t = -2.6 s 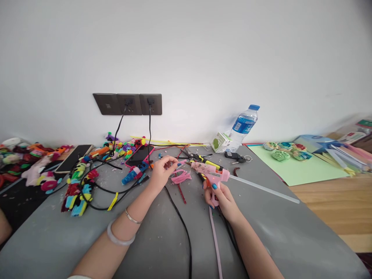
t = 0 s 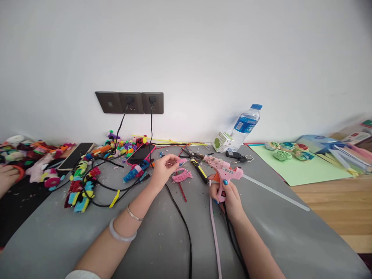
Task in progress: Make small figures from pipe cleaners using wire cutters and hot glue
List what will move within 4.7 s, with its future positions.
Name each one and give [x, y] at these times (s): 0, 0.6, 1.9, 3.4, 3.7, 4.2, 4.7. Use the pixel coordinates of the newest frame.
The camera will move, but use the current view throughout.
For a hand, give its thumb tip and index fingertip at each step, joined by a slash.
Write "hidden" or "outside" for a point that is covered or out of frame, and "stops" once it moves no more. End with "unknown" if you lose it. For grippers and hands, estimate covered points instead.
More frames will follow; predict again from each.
pink hot glue gun: [224, 172] [224, 172] [224, 172] [225, 172] [225, 172] [224, 169] [220, 161]
left hand: [181, 164]/[180, 162] [178, 163]/[179, 161] [179, 160]/[179, 160] [178, 161]/[179, 162] [178, 161]/[179, 162] [178, 161]/[179, 163] [175, 158]/[176, 159]
right hand: [223, 179]/[209, 179] [223, 178]/[209, 179] [223, 179]/[209, 179] [224, 178]/[210, 179] [224, 178]/[210, 180] [226, 175]/[207, 177] [221, 166]/[205, 170]

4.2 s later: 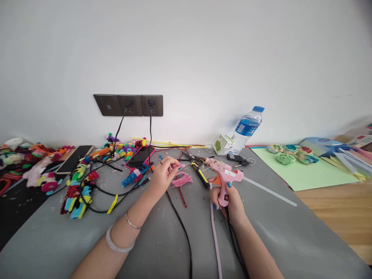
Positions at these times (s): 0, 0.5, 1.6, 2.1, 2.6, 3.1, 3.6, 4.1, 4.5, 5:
pink hot glue gun: [226, 174] [221, 166] [202, 153] stops
short pink pipe cleaner piece: [181, 166] [177, 162] [165, 157] [170, 158] [170, 159] [169, 158] [169, 158] [171, 159] [169, 158] [168, 157]
left hand: [178, 166]/[179, 168] [175, 163]/[175, 164] [162, 156]/[163, 158] [167, 158]/[168, 159] [168, 159]/[169, 160] [167, 158]/[168, 159] [167, 158]/[168, 160] [169, 159]/[169, 161] [165, 158]/[167, 159] [164, 158]/[166, 159]
right hand: [227, 181]/[207, 182] [223, 171]/[205, 175] [204, 154]/[195, 164] [202, 155]/[194, 165] [201, 155]/[194, 165] [202, 154]/[195, 166] [202, 154]/[194, 163] [202, 155]/[197, 167] [202, 155]/[195, 165] [201, 155]/[195, 164]

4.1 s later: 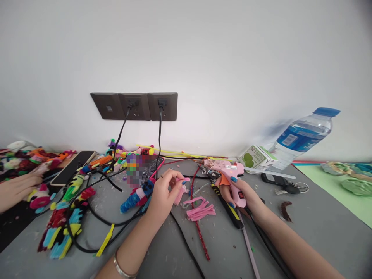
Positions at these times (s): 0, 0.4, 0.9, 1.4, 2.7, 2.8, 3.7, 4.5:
short pink pipe cleaner piece: [185, 180] [183, 177] [182, 176] stops
left hand: [182, 179]/[183, 181] [177, 178]/[180, 178] [176, 177]/[178, 178] [174, 176]/[177, 175] stops

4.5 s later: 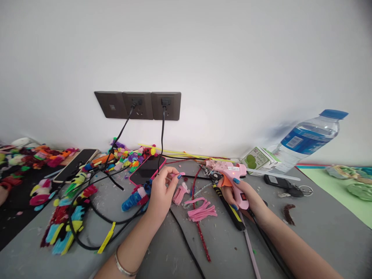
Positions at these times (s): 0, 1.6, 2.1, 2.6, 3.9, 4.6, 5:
pink hot glue gun: [232, 174] outside outside [365, 257] stops
short pink pipe cleaner piece: [181, 174] [180, 173] [177, 173] [181, 176] [213, 160] [202, 170] [199, 172]
short pink pipe cleaner piece: hidden hidden hidden hidden hidden [180, 181] [188, 186]
left hand: [175, 176]/[178, 176] [176, 174]/[178, 173] [174, 173]/[176, 174] [177, 176]/[178, 177] [176, 179]/[177, 180] [182, 181]/[185, 173] [186, 185]/[190, 186]
right hand: [232, 177]/[222, 191] outside/[357, 252] [369, 267]/outside [284, 232]/[275, 228] [207, 165]/[208, 165] [196, 174]/[198, 177] [196, 176]/[194, 181]

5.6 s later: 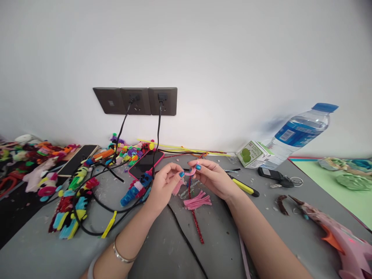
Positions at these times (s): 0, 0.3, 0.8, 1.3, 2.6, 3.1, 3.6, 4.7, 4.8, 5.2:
short pink pipe cleaner piece: [194, 170] [191, 174] [189, 176] [189, 179] [189, 173] [187, 173] [186, 171] stops
short pink pipe cleaner piece: [187, 174] [187, 178] [186, 180] [186, 183] [186, 178] [183, 176] [182, 173] stops
left hand: [184, 170]/[182, 173] [186, 172]/[183, 168] [187, 173]/[179, 170] [188, 173]/[177, 177] [188, 178]/[185, 174] [184, 176]/[186, 175] [181, 173]/[185, 174] [179, 172]/[182, 175] [178, 172]/[181, 175] [182, 174]/[183, 171]
right hand: [196, 166]/[190, 164] [192, 172]/[188, 168] [188, 176]/[188, 177] [188, 177]/[187, 174] [189, 168]/[190, 170] [187, 169]/[188, 172] [189, 168]/[189, 171] [189, 168]/[193, 172] [191, 165]/[192, 170] [189, 167]/[190, 171]

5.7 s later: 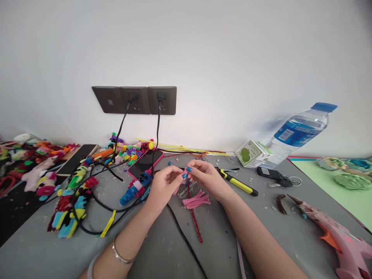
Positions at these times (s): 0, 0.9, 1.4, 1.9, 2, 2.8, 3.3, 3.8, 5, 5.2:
left hand: [184, 173]/[184, 175] [185, 172]/[184, 175] [187, 172]/[184, 177] [189, 173]/[185, 179] [189, 174]/[186, 179] [183, 178]/[181, 177] [181, 176]/[182, 179] [180, 177]/[180, 182] [186, 173]/[191, 184] [186, 175]/[188, 185]
right hand: [186, 166]/[187, 172] [189, 166]/[189, 168] [187, 168]/[186, 172] [188, 171]/[187, 173] [188, 172]/[186, 173] [183, 168]/[189, 175] [183, 169]/[190, 174] [183, 169]/[191, 173] [190, 164]/[196, 171] [186, 166]/[192, 172]

